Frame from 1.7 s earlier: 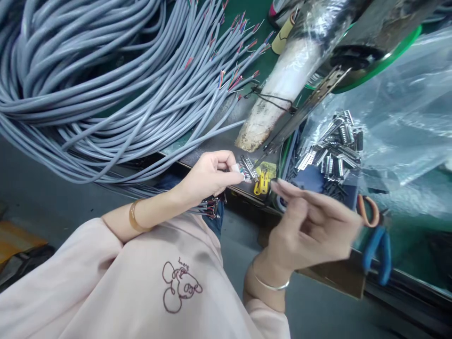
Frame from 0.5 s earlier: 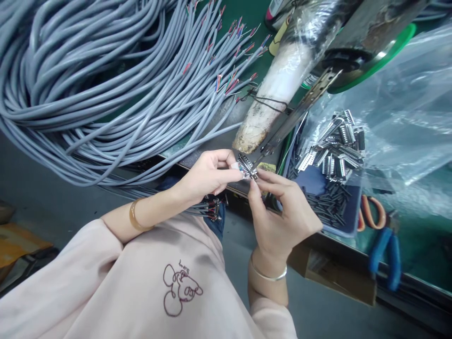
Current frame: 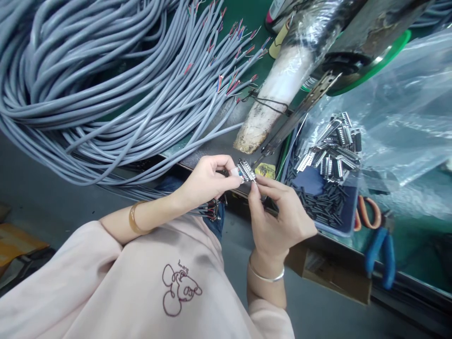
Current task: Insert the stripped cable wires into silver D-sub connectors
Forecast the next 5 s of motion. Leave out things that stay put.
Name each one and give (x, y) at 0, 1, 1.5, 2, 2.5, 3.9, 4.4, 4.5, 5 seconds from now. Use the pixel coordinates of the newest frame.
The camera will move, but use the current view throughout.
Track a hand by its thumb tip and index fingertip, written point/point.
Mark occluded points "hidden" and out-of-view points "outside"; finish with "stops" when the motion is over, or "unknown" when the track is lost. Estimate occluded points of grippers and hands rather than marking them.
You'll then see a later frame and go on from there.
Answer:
silver D-sub connector: (247, 170) (239, 197) (210, 205) (210, 205) (210, 205) hidden hidden hidden hidden
grey cable with stripped wires: (226, 175) (217, 197) (187, 206) (187, 206) (187, 206) hidden hidden hidden hidden
grey cable with stripped wires: (232, 128) (232, 128) (232, 128) (230, 131) (238, 100) (231, 200) (216, 181) (218, 181) (221, 182)
left hand: (242, 184)/(234, 180) (233, 209)/(228, 207) (185, 184)/(189, 189) (175, 160)/(175, 159) (185, 125)/(192, 127) (255, 215)/(250, 211) (230, 186)/(221, 191) (232, 190)/(223, 190) (244, 192)/(231, 186)
right hand: (252, 183)/(251, 188) (295, 212)/(328, 200) (290, 206)/(306, 210) (288, 200)/(283, 203) (279, 199)/(285, 205) unknown

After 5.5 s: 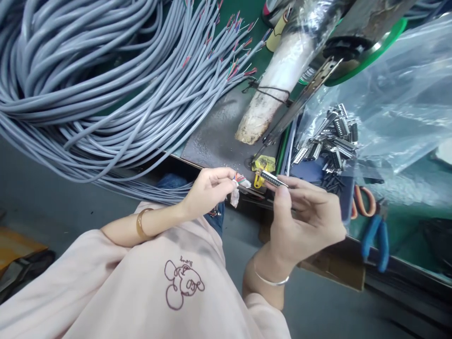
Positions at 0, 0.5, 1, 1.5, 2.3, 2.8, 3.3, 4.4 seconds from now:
silver D-sub connector: (273, 179) (314, 176) (326, 184) (263, 178) (255, 180) (253, 181) (250, 180) (257, 169)
grey cable with stripped wires: (226, 180) (226, 194) (230, 187) (236, 190) (236, 194) (235, 195) (235, 196) (230, 166)
thin silver solder wire: (291, 155) (298, 154) (303, 161) hidden hidden hidden (283, 154) hidden
left hand: (244, 185)/(237, 191) (230, 198)/(236, 197) (242, 188)/(244, 191) (258, 197)/(244, 200) (264, 205)/(247, 201) (260, 207)/(247, 203) (257, 205)/(240, 198) (247, 169)/(233, 168)
right hand: (275, 186)/(280, 193) (310, 186)/(309, 189) (326, 197)/(335, 198) (259, 190)/(261, 189) (255, 192)/(256, 191) (253, 193)/(255, 192) (251, 194)/(251, 196) (252, 182)/(253, 186)

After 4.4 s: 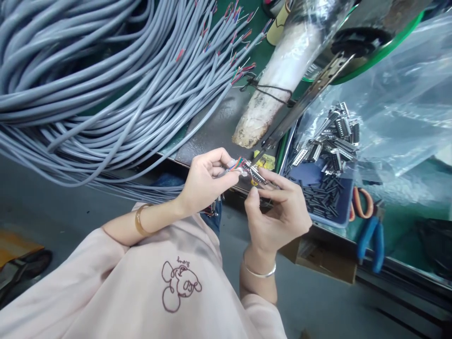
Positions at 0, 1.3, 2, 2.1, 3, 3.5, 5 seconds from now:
silver D-sub connector: (254, 173) (254, 173) (252, 170) (252, 170) (252, 184) (252, 188) (247, 171)
grey cable with stripped wires: (227, 170) (226, 171) (227, 170) (227, 170) (220, 187) (218, 193) (224, 177)
left hand: (244, 175)/(229, 173) (241, 176)/(230, 174) (243, 176)/(228, 173) (243, 176)/(228, 174) (237, 190)/(227, 188) (239, 203)/(232, 184) (236, 181)/(226, 181)

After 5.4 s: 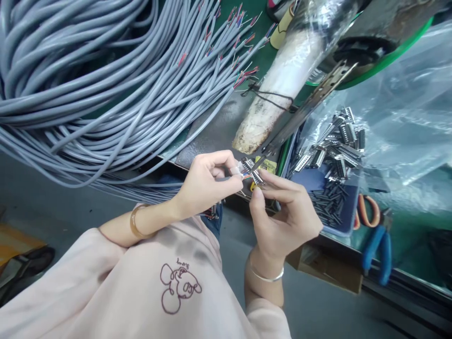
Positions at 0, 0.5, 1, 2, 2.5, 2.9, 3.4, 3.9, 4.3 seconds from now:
silver D-sub connector: (253, 172) (253, 173) (250, 174) (248, 171) (252, 170) (248, 173) (246, 187) (238, 193) (243, 187)
grey cable with stripped wires: (226, 178) (226, 178) (225, 180) (224, 180) (224, 178) (222, 181) (218, 191) (213, 190) (213, 198)
left hand: (241, 181)/(232, 181) (241, 183)/(230, 181) (239, 186)/(230, 183) (242, 183)/(230, 183) (242, 181)/(234, 183) (238, 184)/(231, 184) (240, 197)/(239, 186) (229, 200)/(231, 193) (225, 208)/(228, 186)
right hand: (252, 187)/(255, 194) (251, 186)/(253, 194) (250, 188)/(252, 198) (249, 185)/(252, 194) (249, 182)/(253, 187) (248, 186)/(251, 196) (245, 191)/(248, 201) (267, 213)/(264, 208) (251, 195)/(250, 193)

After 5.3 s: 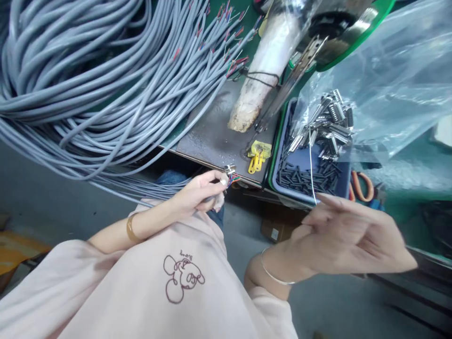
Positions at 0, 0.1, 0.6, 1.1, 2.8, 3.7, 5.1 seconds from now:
silver D-sub connector: (230, 171) (231, 172) (243, 175) (241, 179) (218, 186) (240, 164) (240, 166)
grey cable with stripped wires: (216, 186) (216, 185) (214, 181) (218, 176) (195, 182) (219, 172) (218, 172)
thin silver solder wire: (311, 165) (301, 161) (278, 162) hidden hidden (285, 174) hidden
left hand: (237, 185)/(228, 190) (236, 186)/(225, 184) (237, 184)/(229, 181) (239, 183)/(228, 178) (197, 180)/(190, 180) (239, 179)/(220, 176) (238, 179)/(225, 175)
right hand: (352, 210)/(324, 188) (296, 193)/(291, 181) (240, 183)/(241, 165) (248, 180)/(246, 172) (237, 195)/(246, 174) (257, 190)/(268, 180) (244, 177)/(247, 181)

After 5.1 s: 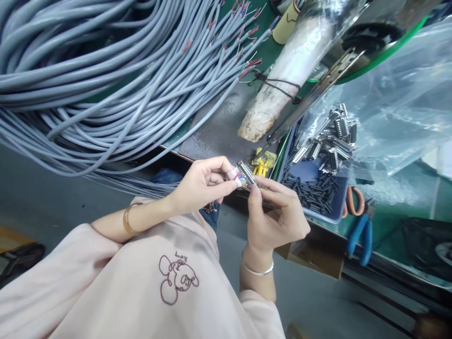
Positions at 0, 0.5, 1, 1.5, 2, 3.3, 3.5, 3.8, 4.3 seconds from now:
silver D-sub connector: (246, 174) (252, 172) (252, 171) (248, 168) (255, 158) (253, 162) (253, 161) (257, 157) (254, 160)
grey cable with stripped wires: (223, 180) (222, 181) (221, 174) (223, 172) (225, 163) stops
left hand: (244, 189)/(230, 183) (243, 179)/(233, 179) (239, 175)/(228, 174) (241, 173)/(229, 173) (251, 161)/(235, 162) (248, 164)/(231, 165) (247, 164)/(232, 165) (253, 161)/(236, 163) (248, 162)/(233, 164)
right hand: (249, 186)/(252, 191) (252, 183)/(255, 189) (305, 203)/(331, 195) (250, 179)/(251, 186) (253, 174)/(256, 180) (251, 176)/(253, 185) (249, 175)/(253, 182) (253, 171)/(256, 176) (253, 172)/(254, 179)

